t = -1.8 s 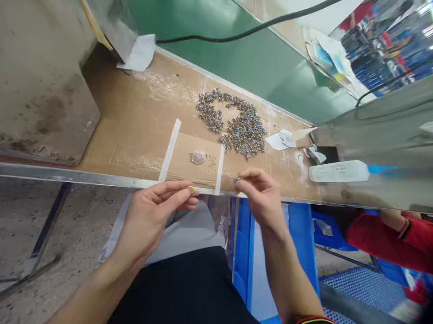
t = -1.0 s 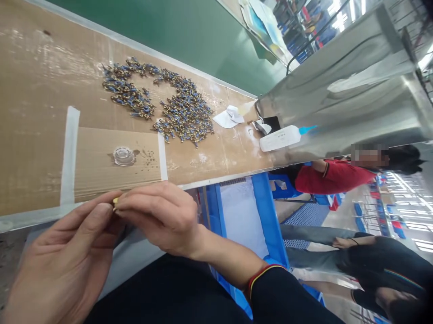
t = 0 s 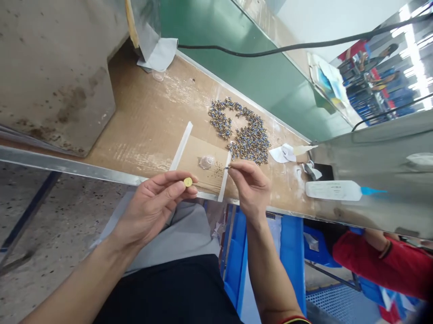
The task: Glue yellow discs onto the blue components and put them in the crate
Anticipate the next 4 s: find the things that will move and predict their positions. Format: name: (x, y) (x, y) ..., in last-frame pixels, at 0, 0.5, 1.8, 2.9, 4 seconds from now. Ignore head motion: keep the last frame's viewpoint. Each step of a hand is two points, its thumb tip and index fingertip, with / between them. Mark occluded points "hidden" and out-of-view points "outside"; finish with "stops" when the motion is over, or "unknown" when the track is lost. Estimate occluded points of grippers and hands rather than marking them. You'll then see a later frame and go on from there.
small yellow disc: (188, 182) (188, 181) (188, 182) (189, 181) (207, 192)
small blue and gold component: (227, 168) (216, 160) (211, 161) (218, 163) (216, 192)
left hand: (190, 183)/(190, 176) (189, 180)/(191, 176) (189, 181)/(192, 175) (190, 182)/(191, 176) (209, 192)/(209, 186)
right hand: (233, 170)/(232, 168) (224, 160)/(219, 160) (219, 161)/(211, 158) (226, 163)/(220, 159) (225, 194)/(220, 192)

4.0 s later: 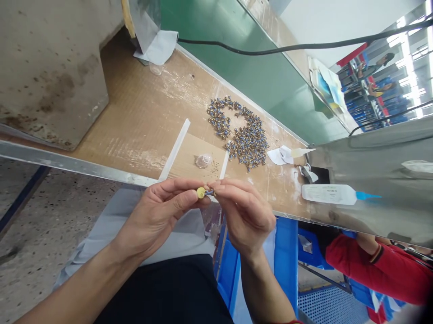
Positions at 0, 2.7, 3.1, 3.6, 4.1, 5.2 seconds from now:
small yellow disc: (201, 193) (204, 195) (205, 195) (207, 199) (221, 204) (270, 228)
small blue and gold component: (210, 193) (207, 200) (208, 204) (211, 208) (221, 208) (270, 231)
left hand: (202, 193)/(202, 186) (205, 199)/(206, 187) (202, 199)/(203, 183) (202, 204)/(209, 185) (225, 206)/(219, 191) unknown
right hand: (219, 194)/(214, 193) (204, 220)/(207, 211) (218, 200)/(218, 190) (210, 203)/(212, 198) (222, 205)/(222, 201) (272, 228)/(270, 229)

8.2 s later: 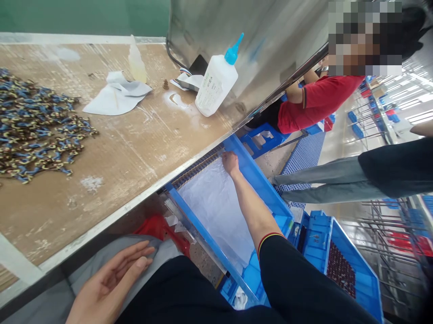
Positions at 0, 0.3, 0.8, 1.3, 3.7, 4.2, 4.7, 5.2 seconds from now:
small blue and gold component: hidden hidden hidden hidden hidden hidden (85, 200) (55, 214)

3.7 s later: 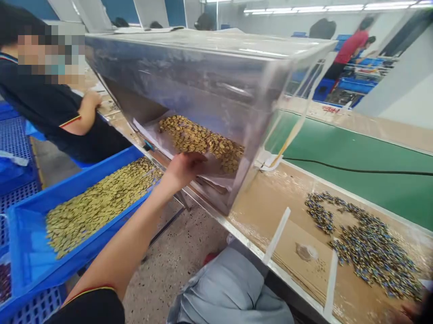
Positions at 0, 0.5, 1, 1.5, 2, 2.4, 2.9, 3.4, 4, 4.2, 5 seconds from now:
small yellow disc: hidden hidden hidden (288, 253) (293, 249) (291, 247) (292, 249) (291, 249) (291, 249) (291, 249) (300, 259)
small blue and gold component: hidden hidden (389, 317) (382, 308) (342, 265) (325, 251) (319, 251) (318, 250) (327, 254) (324, 253) (339, 268)
left hand: (210, 163)/(207, 162) (229, 165)/(225, 158) unknown

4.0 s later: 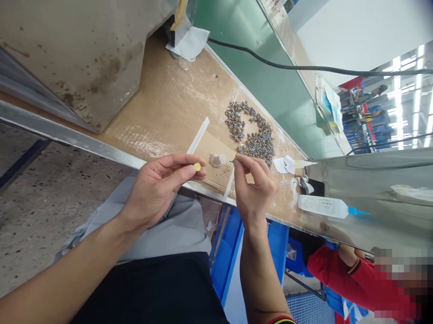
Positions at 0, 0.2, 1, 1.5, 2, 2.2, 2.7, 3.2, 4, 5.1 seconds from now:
small yellow disc: (197, 167) (197, 167) (206, 174) (221, 184) (221, 185) (221, 185) (221, 186) (224, 184) (222, 186) (229, 195)
small blue and gold component: (232, 161) (230, 161) (240, 171) (232, 186) (230, 186) (229, 186) (228, 187) (228, 187) (224, 192) (230, 203)
left hand: (200, 167)/(201, 161) (200, 167)/(201, 162) (207, 174)/(206, 169) (223, 187)/(221, 179) (224, 185)/(222, 178) (223, 187)/(222, 178) (224, 186)/(222, 178) (225, 187)/(224, 178) (220, 193)/(216, 166) (228, 198)/(226, 172)
right hand: (242, 162)/(235, 158) (239, 162)/(232, 159) (247, 175)/(244, 170) (240, 191)/(241, 186) (238, 191)/(238, 187) (237, 192)/(236, 187) (239, 192)/(234, 187) (239, 194)/(235, 188) (220, 206)/(232, 200) (233, 197)/(235, 195)

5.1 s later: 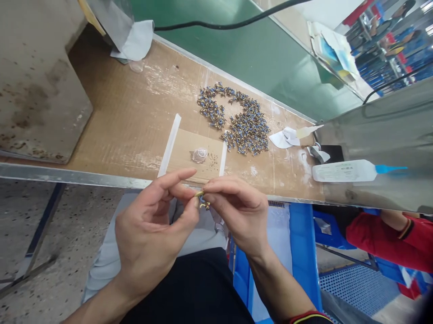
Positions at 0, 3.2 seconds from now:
left hand: (202, 196)/(191, 169) (237, 229)/(228, 221)

